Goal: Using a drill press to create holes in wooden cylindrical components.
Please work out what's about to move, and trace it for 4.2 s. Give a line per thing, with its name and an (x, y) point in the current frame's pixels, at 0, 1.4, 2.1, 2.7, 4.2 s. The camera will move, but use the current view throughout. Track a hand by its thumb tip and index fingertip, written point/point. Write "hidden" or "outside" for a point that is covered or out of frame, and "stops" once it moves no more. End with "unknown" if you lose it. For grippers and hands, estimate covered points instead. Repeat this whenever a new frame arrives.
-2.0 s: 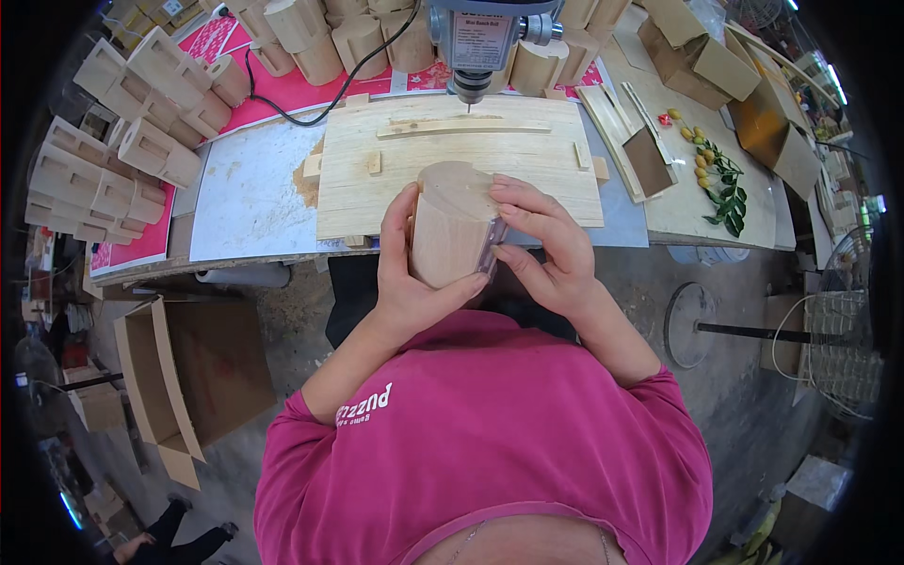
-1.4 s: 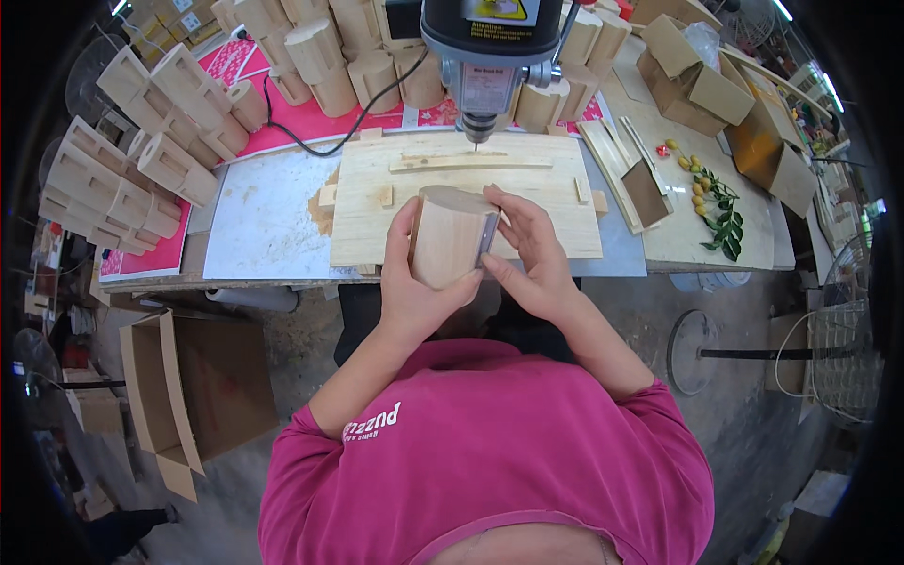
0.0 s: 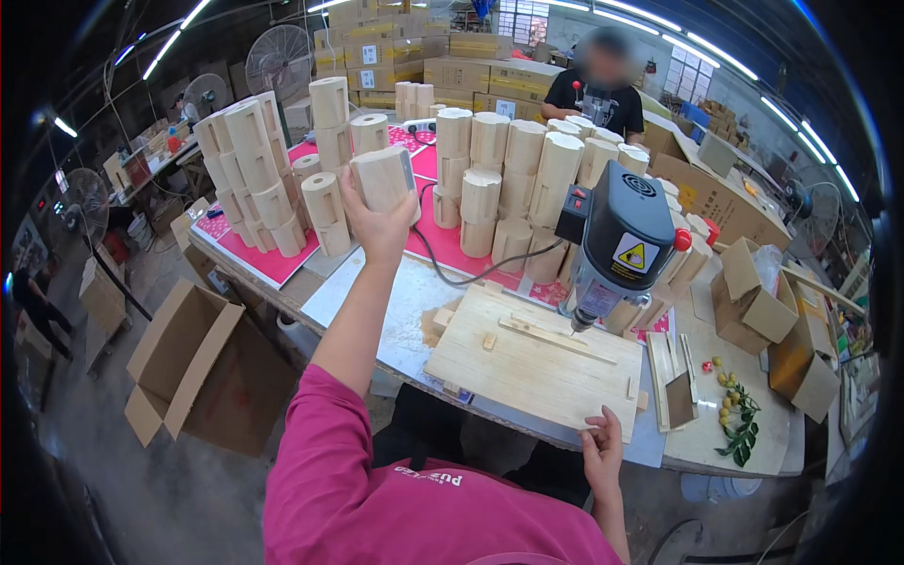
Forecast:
grooved wooden cylinder: (383, 178) (357, 88) (363, 82) (366, 78) (352, 50)
left hand: (411, 195)/(348, 168) (371, 106)/(341, 61) (375, 100)/(348, 54) (374, 96)/(351, 50) (354, 72)/(349, 21)
right hand: (583, 435)/(602, 408) (569, 447)/(586, 423) (569, 450)/(585, 426) stops

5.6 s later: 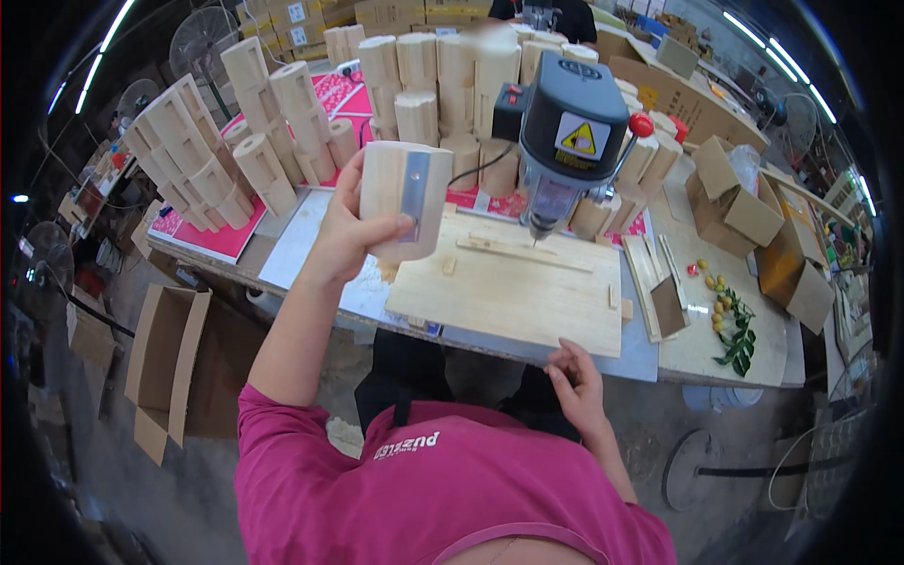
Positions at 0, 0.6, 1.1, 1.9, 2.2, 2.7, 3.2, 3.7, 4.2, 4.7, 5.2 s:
grooved wooden cylinder: (403, 199) (492, 339) (500, 350) (505, 356) (504, 356) (507, 351) (507, 346) (504, 342) (495, 333) (469, 339) (465, 340)
metal strip with holes: (414, 196) (503, 345) (512, 354) (515, 352) (515, 350) (519, 348) (522, 347) (532, 351) (690, 317) (698, 335) (696, 303)
left hand: (407, 220)/(378, 148) (491, 368)/(482, 286) (502, 373)/(491, 299) (506, 360)/(504, 315) (497, 347)/(507, 321) (501, 381)/(504, 310) (503, 379)/(503, 298) (509, 377)/(493, 293) (469, 342)/(488, 316) (431, 326)/(469, 320) (433, 336)/(451, 315)
right hand: (552, 371)/(561, 342) (529, 343)/(535, 310) (536, 346)/(536, 319) (538, 343)/(539, 319) (539, 342)/(539, 318) (541, 341)/(545, 314) (543, 341)/(540, 313) (536, 354)/(546, 325) (702, 326)/(713, 316) (706, 344)/(705, 344) (696, 315)/(704, 312)

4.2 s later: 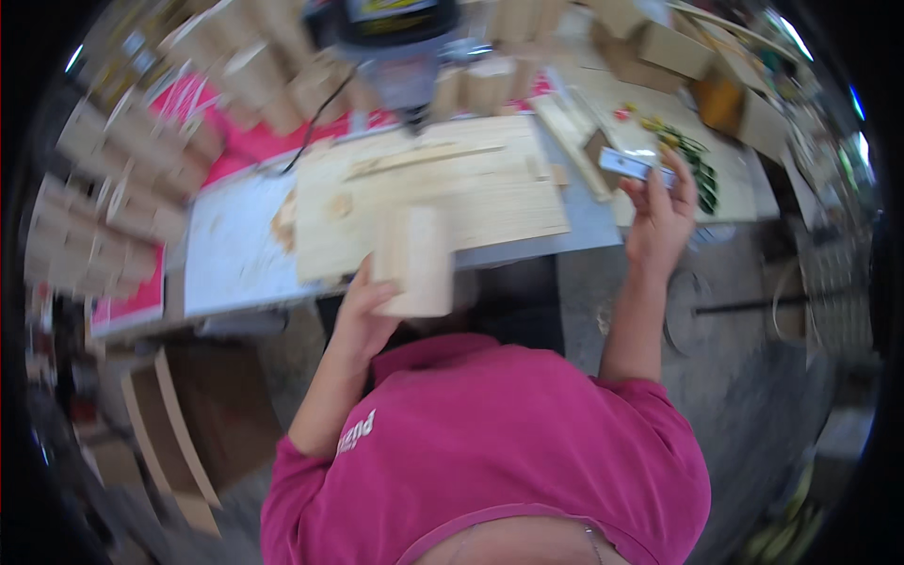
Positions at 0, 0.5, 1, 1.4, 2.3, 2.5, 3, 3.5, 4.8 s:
grooved wooden cylinder: (412, 261) (390, 278) (386, 282) (379, 262) (352, 281) (366, 278) (413, 280) (407, 228) (406, 174)
metal strip with holes: (634, 167) (646, 181) (632, 148) (631, 152) (629, 160) stops
wooden drilling jig: (582, 141) (582, 141) (582, 141) (610, 159) (495, 256) (494, 257) (490, 270) (469, 223) (461, 173)
left hand: (385, 285)/(400, 244) (340, 286)/(383, 257) (347, 296)/(361, 261) (341, 269)/(346, 239) (289, 258)/(328, 239) (304, 257)/(337, 236) (319, 243)/(363, 211) (329, 206)/(351, 191) (393, 223)/(377, 188)
right hand: (653, 173)/(662, 159) (661, 188)/(660, 188) (639, 160)/(647, 156) (659, 164)/(665, 155) (610, 229)/(607, 201) (601, 233)/(599, 206) (562, 242)/(560, 219) (502, 220)/(514, 187) (534, 78)/(538, 48)

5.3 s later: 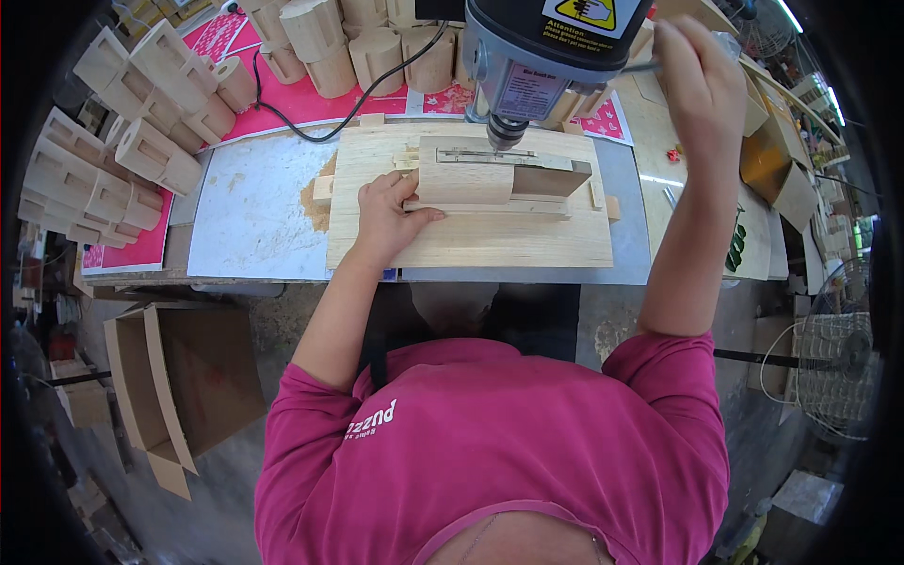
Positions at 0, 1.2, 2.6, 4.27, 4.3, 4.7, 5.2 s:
grooved wooden cylinder: (466, 169) (496, 169) (463, 157) (482, 223) (483, 215) (488, 167) (464, 168)
wooden drilling jig: (523, 184) (552, 184) (510, 159) (537, 241) (538, 235) (541, 183) (522, 182)
drill press feed lever with red knob: (640, 66) (629, 21) (604, 17) (632, 17) stops
left hand: (441, 219)/(432, 181) (470, 214)/(456, 187) (449, 196)/(444, 173) (459, 268)/(440, 217) (460, 264)/(441, 210) (457, 216)/(438, 164) (433, 216)/(419, 173)
right hand: (663, 32)/(653, 31) outside outside/(570, 3) (559, 234)/(563, 211) (560, 228)/(566, 205) (553, 174)/(565, 150) (611, 102)/(626, 73)

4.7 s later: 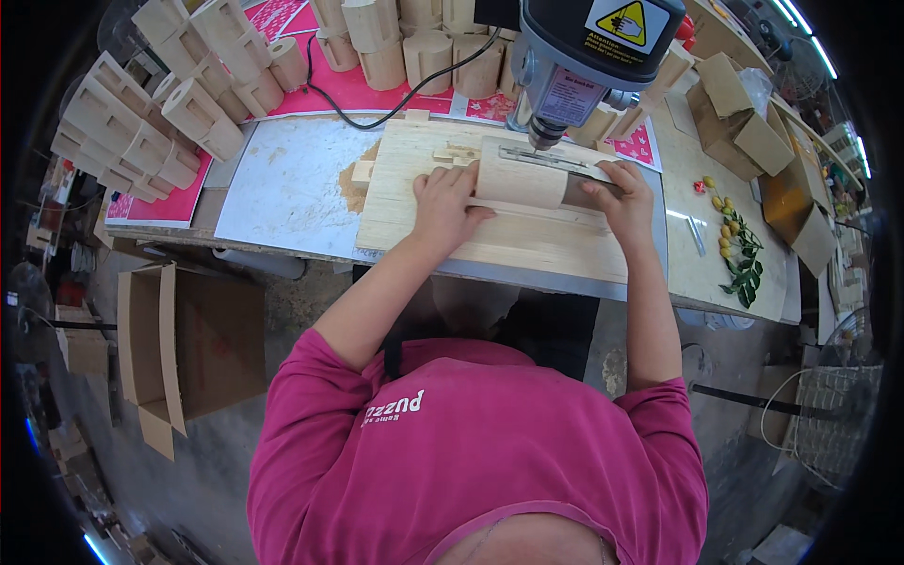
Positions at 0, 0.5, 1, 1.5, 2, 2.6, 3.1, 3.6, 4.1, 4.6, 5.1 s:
grooved wooden cylinder: (523, 172) (500, 170) (505, 170) (500, 171) (531, 176) (531, 177) (535, 176) (532, 176) (353, 230) (391, 249) (496, 236)
wooden drilling jig: (571, 194) (553, 191) (559, 190) (554, 189) (581, 196) (582, 195) (587, 197) (582, 199) (551, 302) (550, 272) (555, 260)
drill press feed lever with red knob: (668, 42) (668, 42) (672, 91) (625, 128) (651, 70) (627, 134) (667, 75) (665, 43) stops
left hand: (488, 216)/(476, 163) (465, 213)/(457, 169) (469, 212)/(459, 176) (467, 212)/(458, 171) (496, 213)/(491, 169) (496, 214)/(490, 178) (493, 214)/(487, 172) (497, 213)/(491, 179) (321, 214)/(328, 202) (340, 216)/(353, 230) (454, 217)/(452, 240)
right hand: (583, 187)/(597, 165) (643, 121)/(659, 95) (686, 55)/(689, 57) (608, 171)/(613, 145) (664, 4)/(672, 28) (613, 174)/(607, 167) (680, 36)/(675, 37) (607, 189)/(608, 180) (600, 262)/(595, 256) (633, 283)/(634, 262) (593, 254)/(595, 238)

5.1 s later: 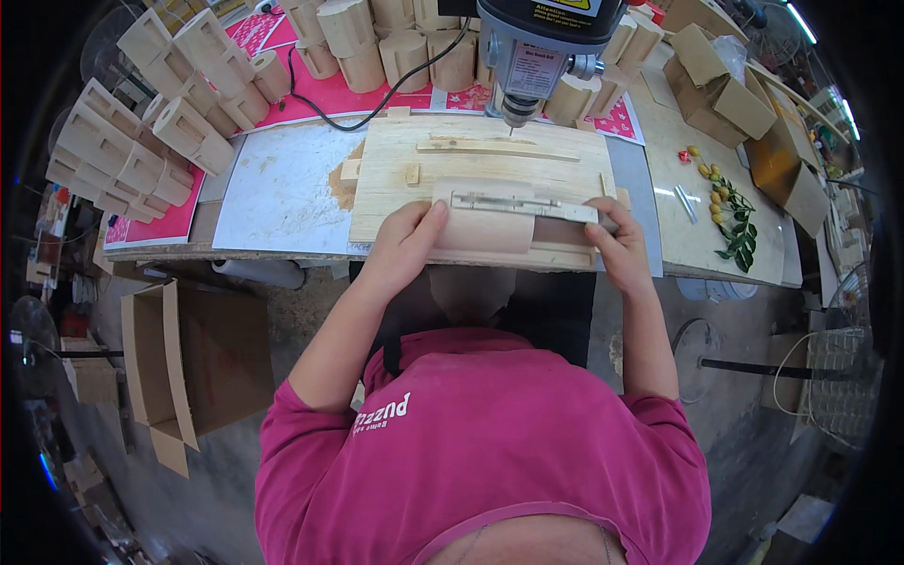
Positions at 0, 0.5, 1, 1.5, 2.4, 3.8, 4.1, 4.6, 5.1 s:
grooved wooden cylinder: (484, 218) (495, 155) (484, 157) (484, 159) (518, 159) (519, 159) (517, 159) (332, 208) (276, 192)
wooden drilling jig: (544, 236) (548, 172) (537, 172) (539, 173) (570, 175) (571, 175) (569, 175) (538, 298) (518, 252)
drill press feed lever with red knob: (624, 14) (624, 14) (626, 38) (627, 62) (630, 28) (623, 26) (630, 18) hidden hidden
left hand: (442, 202)/(443, 226) (477, 209)/(452, 162) (456, 203)/(447, 163) (456, 199)/(449, 163) (477, 198)/(470, 160) (486, 198)/(478, 164) (488, 198)/(477, 166) (295, 196)/(309, 186) (237, 213)/(263, 191)
right hand: (581, 227)/(582, 213) (569, 172)/(581, 150) (601, 112)/(607, 84) (639, 24)/(652, 35) outside outside (587, 161)/(591, 145) (573, 247)/(570, 248) (555, 218)/(554, 217)

